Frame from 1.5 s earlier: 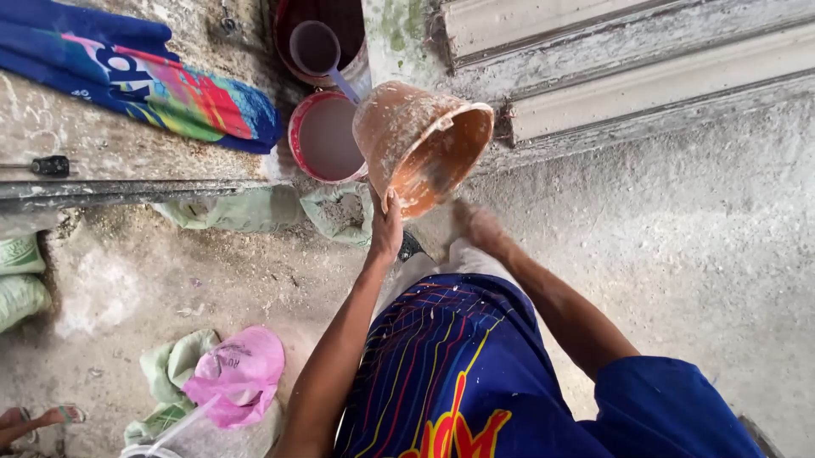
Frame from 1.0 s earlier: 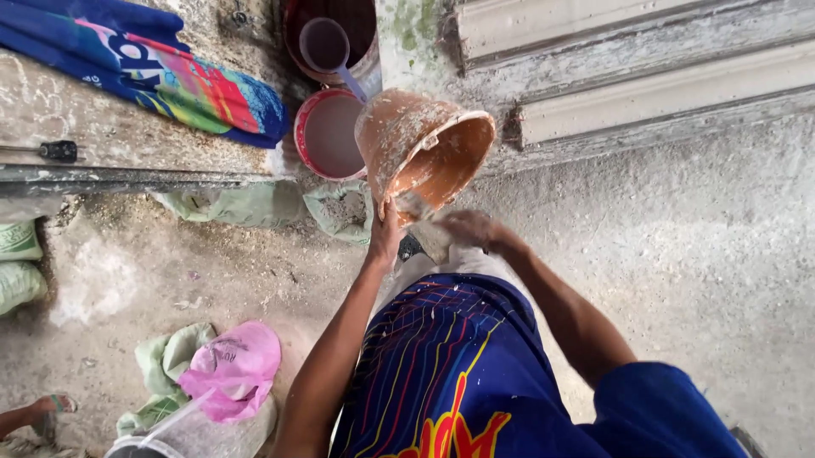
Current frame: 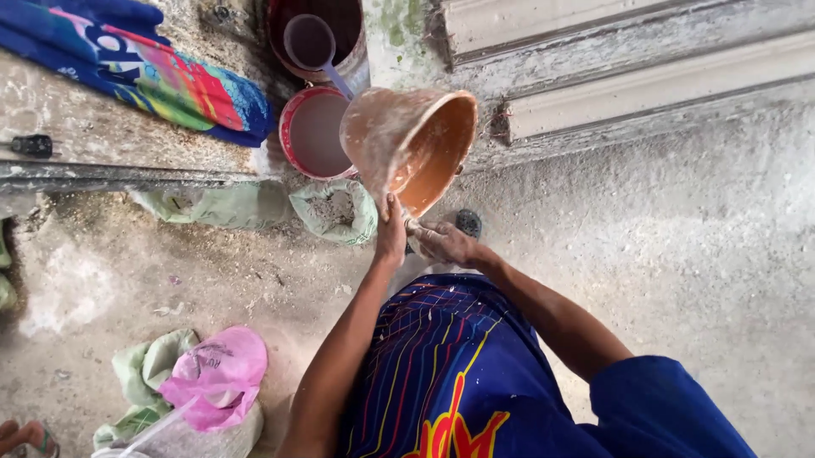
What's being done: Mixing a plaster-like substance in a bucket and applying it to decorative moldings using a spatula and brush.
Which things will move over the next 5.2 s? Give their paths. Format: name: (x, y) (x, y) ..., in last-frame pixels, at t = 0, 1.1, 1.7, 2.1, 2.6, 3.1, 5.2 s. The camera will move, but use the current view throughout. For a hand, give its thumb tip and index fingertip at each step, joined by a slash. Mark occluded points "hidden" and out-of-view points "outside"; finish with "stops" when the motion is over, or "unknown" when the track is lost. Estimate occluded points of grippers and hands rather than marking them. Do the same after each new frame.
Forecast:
metal putty knife: (413, 226) (407, 213) (398, 202) (403, 188) (413, 175) (386, 175) (412, 200)
left hand: (401, 192)/(383, 193) (392, 199)/(367, 191) (390, 201)/(368, 197) (379, 195)/(358, 191) (389, 194)/(352, 173) (373, 191)/(355, 174) (408, 195)/(390, 186)
right hand: (419, 230)/(418, 228) (419, 229)/(421, 225) (408, 214)/(417, 213) (426, 192)/(421, 181) (406, 186)/(415, 171) (390, 187)/(399, 208) (430, 233)/(428, 222)

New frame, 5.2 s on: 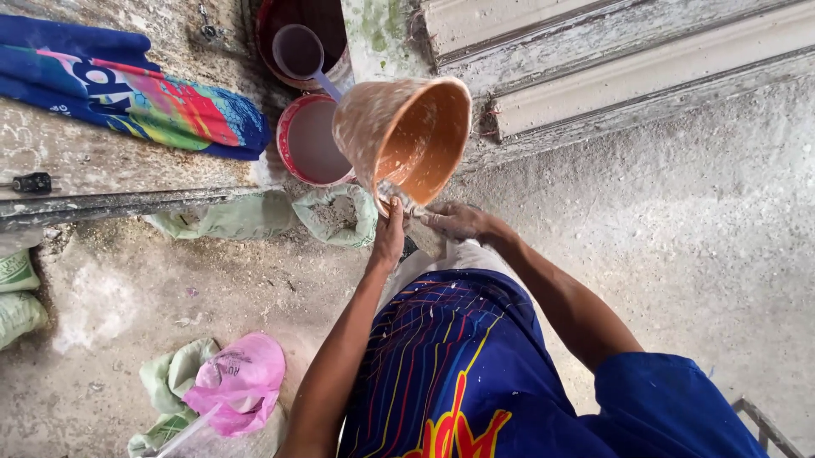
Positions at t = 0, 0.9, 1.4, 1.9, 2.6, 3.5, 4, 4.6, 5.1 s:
orange plaster-stained bucket: (402, 141) (396, 158) (396, 152) (389, 159) (343, 155) (293, 214) (194, 248) (172, 255) (254, 247)
metal putty knife: (407, 205) (442, 157) (412, 209) (440, 184) (409, 195) (390, 149) (277, 208) (297, 197) (411, 178)
left hand: (401, 201)/(384, 192) (382, 198)/(357, 188) (383, 201)/(361, 193) (367, 206)/(366, 201) (355, 217)/(356, 212) (326, 259)/(334, 253) (230, 306)/(165, 302) (211, 307)/(145, 318) (271, 289)/(237, 298)
right hand: (427, 236)/(425, 225) (450, 188)/(455, 173) (419, 221)/(422, 221) (453, 224)/(464, 197) (431, 216)/(432, 197) (391, 183)/(397, 167) (301, 226)/(323, 212) (304, 234)/(320, 207) (421, 197)/(421, 188)

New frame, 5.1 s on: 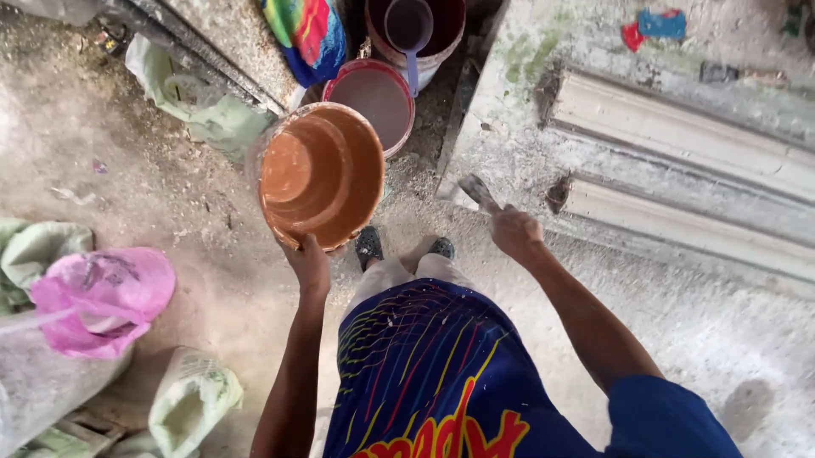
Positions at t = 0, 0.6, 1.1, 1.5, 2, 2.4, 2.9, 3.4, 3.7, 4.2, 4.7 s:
orange plaster-stained bucket: (318, 176) (333, 153) (303, 138) (340, 121) (437, 84) (575, 50) (615, 71) (587, 91) (633, 69) (769, 57) outside
metal putty knife: (484, 198) (505, 146) (471, 170) (462, 182) (632, 147) (782, 59) (770, 39) stops
wide paintbrush: hidden hidden hidden hidden hidden (811, 18) (811, 18) outside outside outside outside
left hand: (313, 226)/(267, 216) (318, 208)/(316, 202) (311, 202)/(306, 198) (335, 180)/(325, 174) (425, 146)/(418, 143) (569, 118)/(557, 114) (627, 128)/(607, 123) (608, 147)/(587, 148) (645, 127)/(632, 122) (763, 100)/(745, 101) (807, 93)/(794, 98)
right hand: (494, 221)/(490, 212) (505, 171)/(504, 182) (469, 193)/(477, 192) (452, 207)/(461, 202) (637, 170)/(637, 165) (788, 76)/(794, 64) outside outside outside outside outside

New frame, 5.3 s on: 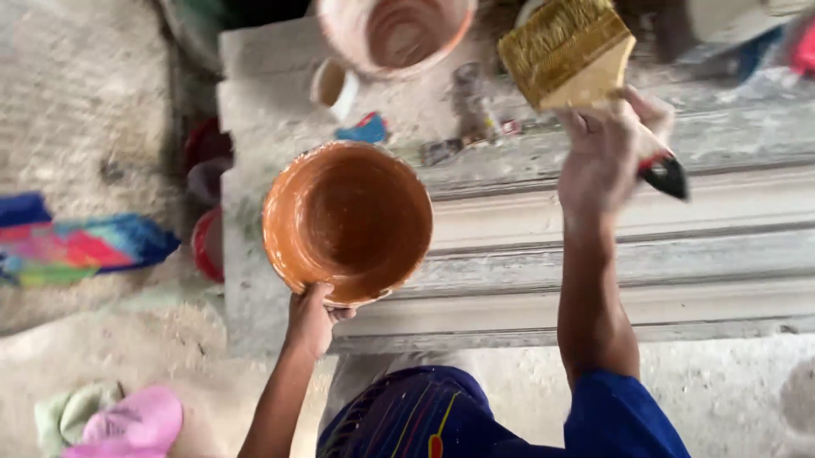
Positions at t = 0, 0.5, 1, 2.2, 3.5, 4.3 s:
orange plaster-stained bucket: (346, 224) (227, 323) (115, 360) (200, 359) (204, 410) (232, 390)
wide paintbrush: (588, 79) (364, 277) (333, 373) (296, 356) (243, 348) (306, 331)
left hand: (330, 287)/(338, 278) (198, 374)/(201, 353) (146, 405)/(120, 388) (154, 406)/(141, 374) (156, 436)/(160, 390) (215, 444)/(202, 403)
right hand: (615, 111)/(636, 106) (375, 359)/(380, 354) (294, 433)/(305, 418) (280, 402)/(282, 381) (233, 374)/(237, 368) (261, 357)/(266, 363)

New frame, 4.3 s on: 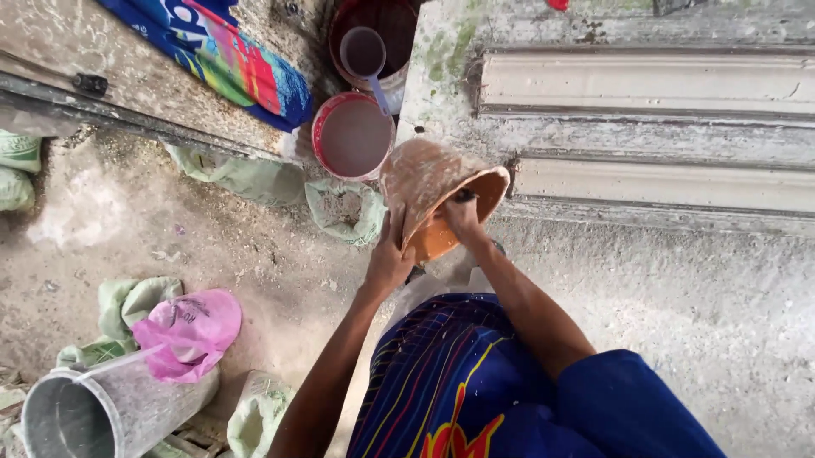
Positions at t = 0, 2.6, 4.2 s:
wide paintbrush: (456, 201) (474, 183) (472, 187)
left hand: (411, 249)/(402, 206) (400, 253)/(370, 217) (398, 250)/(374, 217)
right hand: (432, 199)/(432, 209) (460, 199)/(461, 197) (456, 193)/(465, 197)

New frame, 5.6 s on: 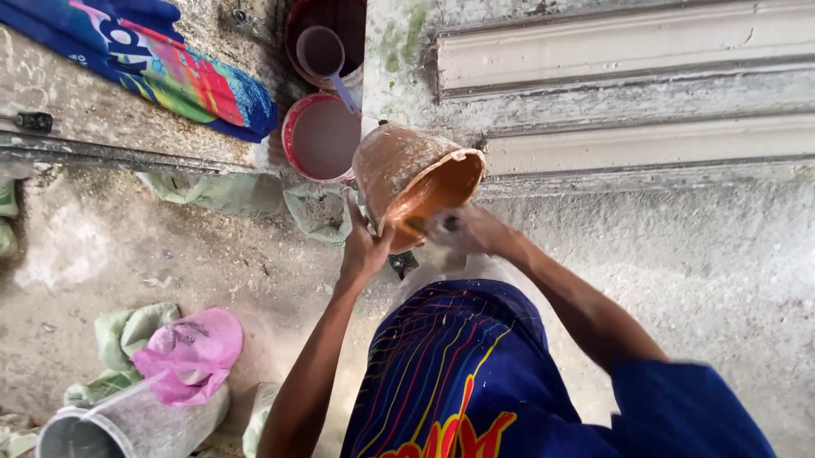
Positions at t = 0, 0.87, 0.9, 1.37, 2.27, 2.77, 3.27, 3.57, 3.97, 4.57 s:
orange plaster-stained bucket: (416, 183) (406, 194) (405, 193) (402, 193) (398, 190) (394, 197) (397, 174) (388, 149) (368, 124) (352, 7)
wide paintbrush: (430, 226) (446, 190) (448, 185) (461, 190) (413, 189) (422, 229) (440, 232) (448, 225) (571, 210) (648, 263)
left hand: (403, 227)/(357, 194) (376, 253)/(349, 218) (374, 255)/(348, 219) (377, 254)/(347, 223) (374, 241)/(344, 202) (372, 255)/(340, 216) (366, 214)/(334, 190) (342, 173)/(333, 172) (323, 152)/(342, 167) (308, 57)/(335, 64)
right hand: (431, 229)/(441, 235) (433, 196)/(436, 188) (432, 196)/(439, 191) (455, 197)/(452, 195) (404, 186)/(409, 194) (425, 220)/(425, 220) (443, 224)/(446, 227) (496, 211)/(496, 207) (578, 212)/(588, 211) (656, 268)/(674, 267)

